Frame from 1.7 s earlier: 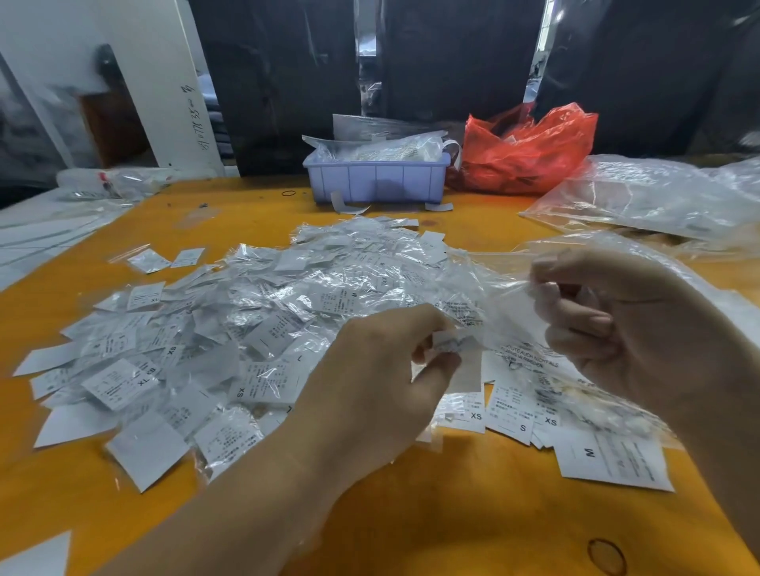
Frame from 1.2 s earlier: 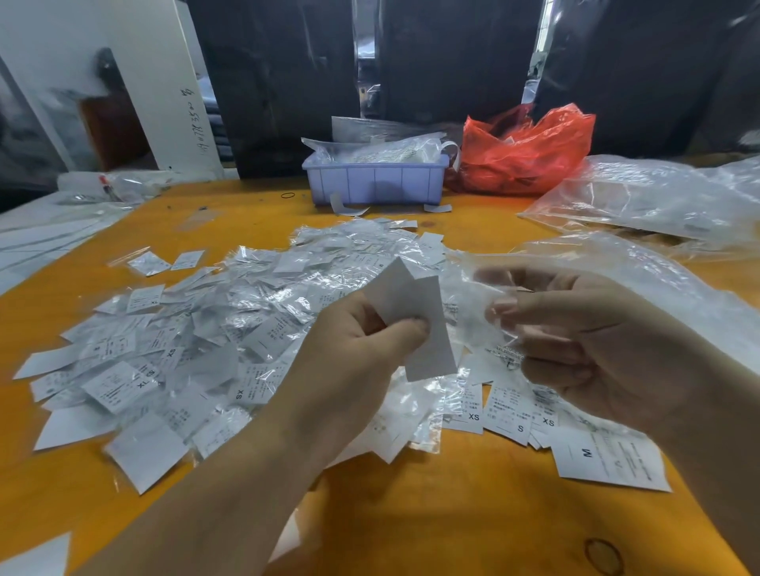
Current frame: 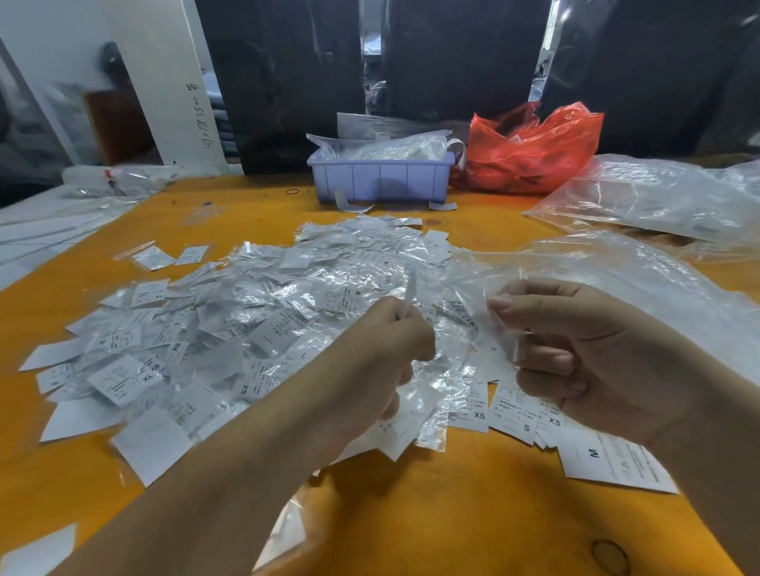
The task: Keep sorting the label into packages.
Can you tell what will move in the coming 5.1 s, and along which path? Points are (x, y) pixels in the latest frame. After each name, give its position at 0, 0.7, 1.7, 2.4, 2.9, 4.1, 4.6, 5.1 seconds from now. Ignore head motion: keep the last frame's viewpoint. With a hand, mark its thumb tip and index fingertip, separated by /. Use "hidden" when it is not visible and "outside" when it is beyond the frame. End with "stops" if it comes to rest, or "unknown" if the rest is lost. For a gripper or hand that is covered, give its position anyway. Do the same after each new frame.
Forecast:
white XS size label: (410, 292) (410, 314) (454, 325) (456, 358) (466, 377) (468, 387) (479, 370) (480, 363)
white M size label: hidden hidden (411, 314) hidden hidden (413, 421) (422, 414) (426, 406)
small clear plastic bag: (489, 309) (476, 310) (486, 318) (485, 316) (481, 314) (480, 305) (505, 292) (504, 286)
left hand: (423, 361)/(428, 348) (438, 327)/(416, 335) (410, 337)/(413, 341) (412, 323)/(446, 338) (466, 355)/(473, 370) (484, 379)/(475, 389) (489, 365)/(478, 378) (486, 357)/(481, 369)
right hand: (498, 318)/(514, 324) (483, 335)/(477, 328) (486, 332)/(486, 334) (487, 345)/(492, 358) (481, 343)/(483, 352) (485, 331)/(490, 345) (498, 285)/(528, 321) (514, 264)/(533, 312)

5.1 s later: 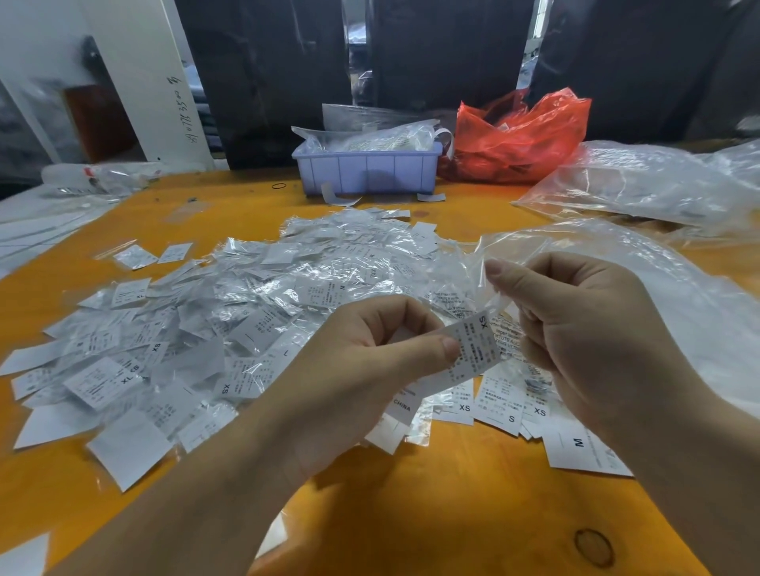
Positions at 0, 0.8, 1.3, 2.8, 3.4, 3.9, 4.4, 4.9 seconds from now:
white XS size label: (458, 355) (434, 330) (457, 345) (451, 291) (455, 294) (443, 293) hidden hidden
white M size label: (404, 401) (384, 377) (396, 396) (395, 371) (388, 371) (379, 342) (371, 318) (396, 339)
small clear plastic bag: (484, 276) (477, 274) (484, 270) (458, 290) (453, 296) (443, 293) hidden hidden
left hand: (465, 349)/(459, 362) (434, 327)/(422, 340) (450, 343)/(437, 358) (438, 317)/(438, 323) (438, 307)/(437, 321) (419, 296)/(420, 327) (389, 293)/(379, 249) (401, 307)/(413, 283)
right hand: (493, 254)/(514, 302) (484, 270)/(483, 289) (492, 254)/(494, 287) (464, 293)/(445, 303) (441, 316)/(415, 315) (458, 305)/(438, 313) (435, 315)/(431, 329) (471, 344)/(451, 270)

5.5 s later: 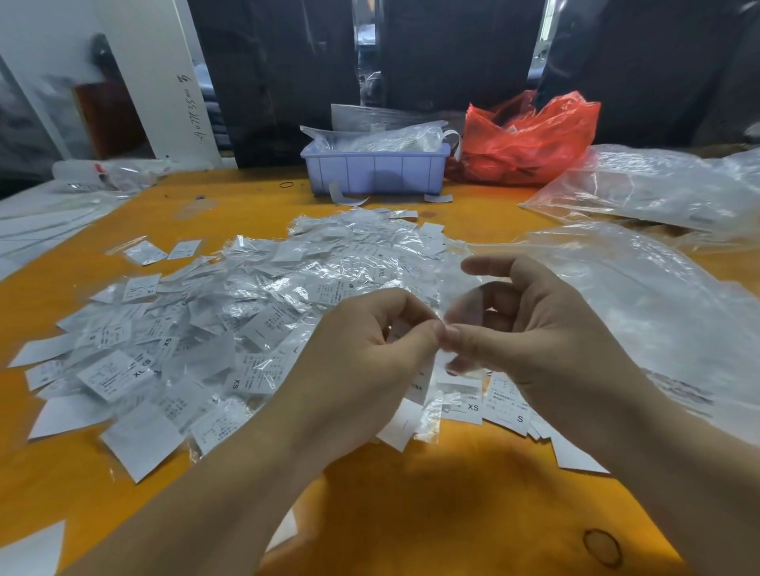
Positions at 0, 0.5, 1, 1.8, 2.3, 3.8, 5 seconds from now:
white M size label: (419, 380) (416, 348) (422, 338) (437, 354) (410, 335) (413, 350) (445, 352)
small clear plastic bag: (463, 315) (477, 322) (480, 287) (477, 290) (476, 308) (456, 328) (476, 293)
left hand: (451, 321)/(452, 337) (417, 315)/(451, 304) (430, 313)/(454, 305) (445, 324)/(442, 361) (422, 299)/(443, 286) (438, 306)/(441, 346) (464, 347)/(443, 282)
right hand: (441, 341)/(452, 260) (446, 343)/(446, 331) (476, 305)/(470, 305) (471, 307)/(495, 332) (451, 335)/(512, 352) (452, 369)/(466, 384) (472, 326)/(461, 322)

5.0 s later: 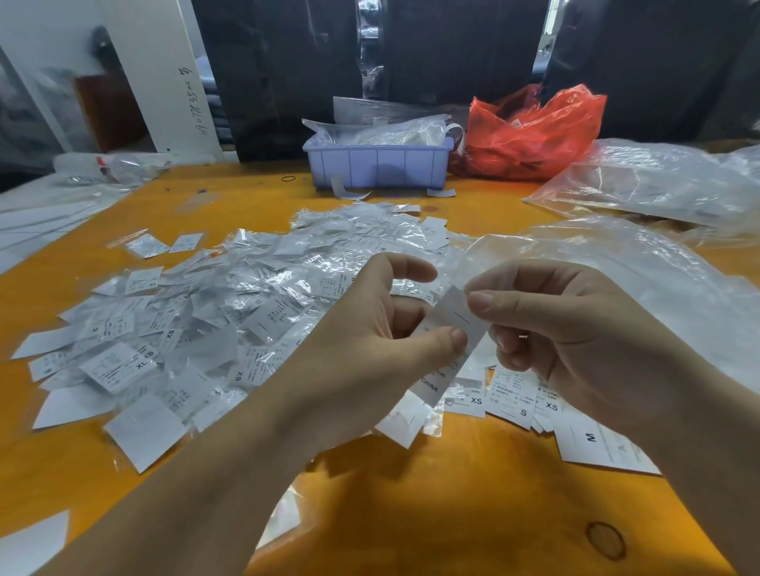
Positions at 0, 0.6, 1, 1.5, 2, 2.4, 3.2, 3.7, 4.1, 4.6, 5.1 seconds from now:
white M size label: (449, 344) (431, 312) (432, 310) (460, 296) (460, 301) (475, 293) (479, 303) (462, 310) (458, 319) hidden hidden
small clear plastic bag: (481, 285) (481, 279) (480, 292) (489, 282) (480, 289) (478, 291) (477, 303) (460, 310) (455, 319) hidden hidden
left hand: (469, 339)/(448, 274) (433, 307)/(440, 309) (431, 302)/(438, 309) (427, 306)/(441, 318) (437, 310)/(447, 319) (425, 306)/(438, 295) (437, 287)/(436, 279) (424, 286)/(438, 325) (412, 288)/(422, 320) (369, 286)/(372, 297) (421, 357)/(440, 356)
right hand: (477, 318)/(466, 314) (484, 308)/(467, 316) (465, 325)/(456, 333) (467, 315)/(458, 316) (463, 297)/(463, 303) (474, 320)/(459, 289) (471, 319)/(466, 281) (476, 281)/(462, 306) (473, 290)/(458, 315) (496, 299)/(490, 288) (554, 326)/(521, 327)

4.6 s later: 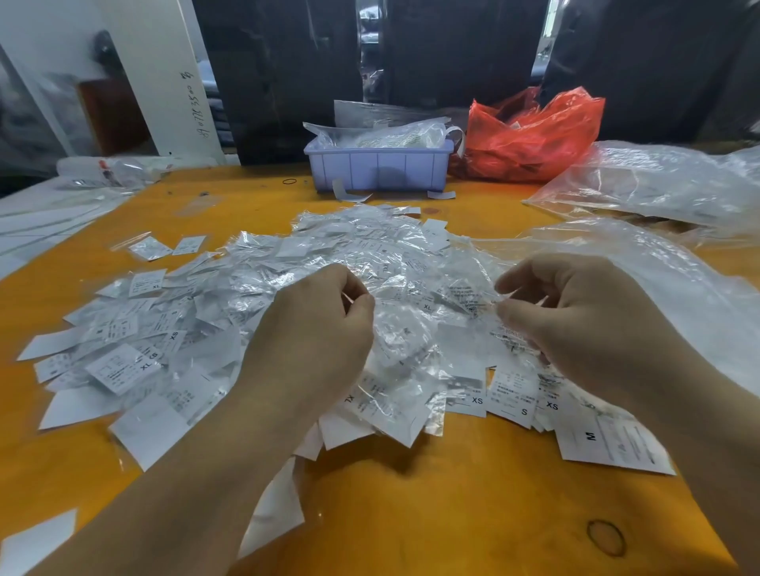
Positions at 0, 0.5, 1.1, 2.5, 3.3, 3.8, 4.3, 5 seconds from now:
white S size label: hidden hidden hidden (440, 332) (437, 315) (434, 299) (444, 300) (458, 331)
left hand: (370, 287)/(374, 298) (422, 357)/(442, 356) (478, 383)/(487, 334) (462, 339)/(472, 309) (414, 318)/(439, 272) (433, 291)/(436, 292) (436, 332)/(426, 320) (477, 337)/(465, 345)
right hand: (496, 300)/(490, 289) (553, 326)/(521, 327) (566, 348)/(550, 342) (513, 305)/(507, 295) (500, 309)/(508, 287) (509, 299)/(487, 290) (480, 298)/(484, 297) (487, 293)/(485, 296)

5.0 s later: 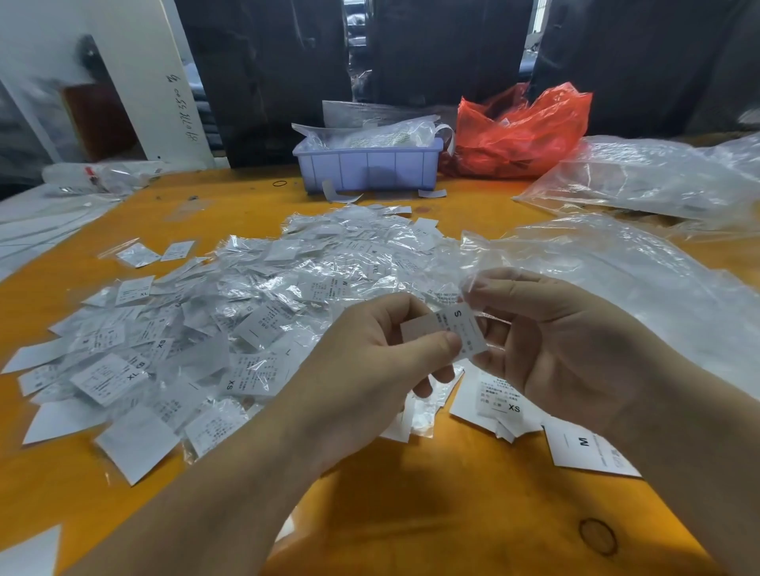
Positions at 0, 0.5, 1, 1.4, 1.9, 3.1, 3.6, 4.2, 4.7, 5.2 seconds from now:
white S size label: (445, 333) (441, 330) (420, 323) (419, 316) (423, 315) (421, 317) (418, 305) (441, 295) (454, 301) (458, 300)
small clear plastic bag: (473, 279) (471, 275) (477, 268) (468, 282) (465, 281) (459, 280) (453, 287) (459, 286) (455, 296) (455, 300)
left hand: (465, 338)/(454, 347) (455, 339)/(453, 346) (432, 333)/(433, 336) (435, 321)/(436, 329) (445, 322)/(442, 331) (430, 321)/(433, 329) (436, 310)/(431, 325) (414, 305)/(424, 311) (427, 306)/(436, 305) (430, 297)/(422, 326)
right hand: (473, 294)/(471, 297) (471, 293)/(473, 294) (467, 304)/(455, 299) (454, 317)/(436, 314) (447, 327)/(422, 319) (456, 297)/(429, 307) (443, 316)/(422, 329) (449, 308)/(420, 310) (441, 323)/(416, 330) (440, 325)/(415, 320)

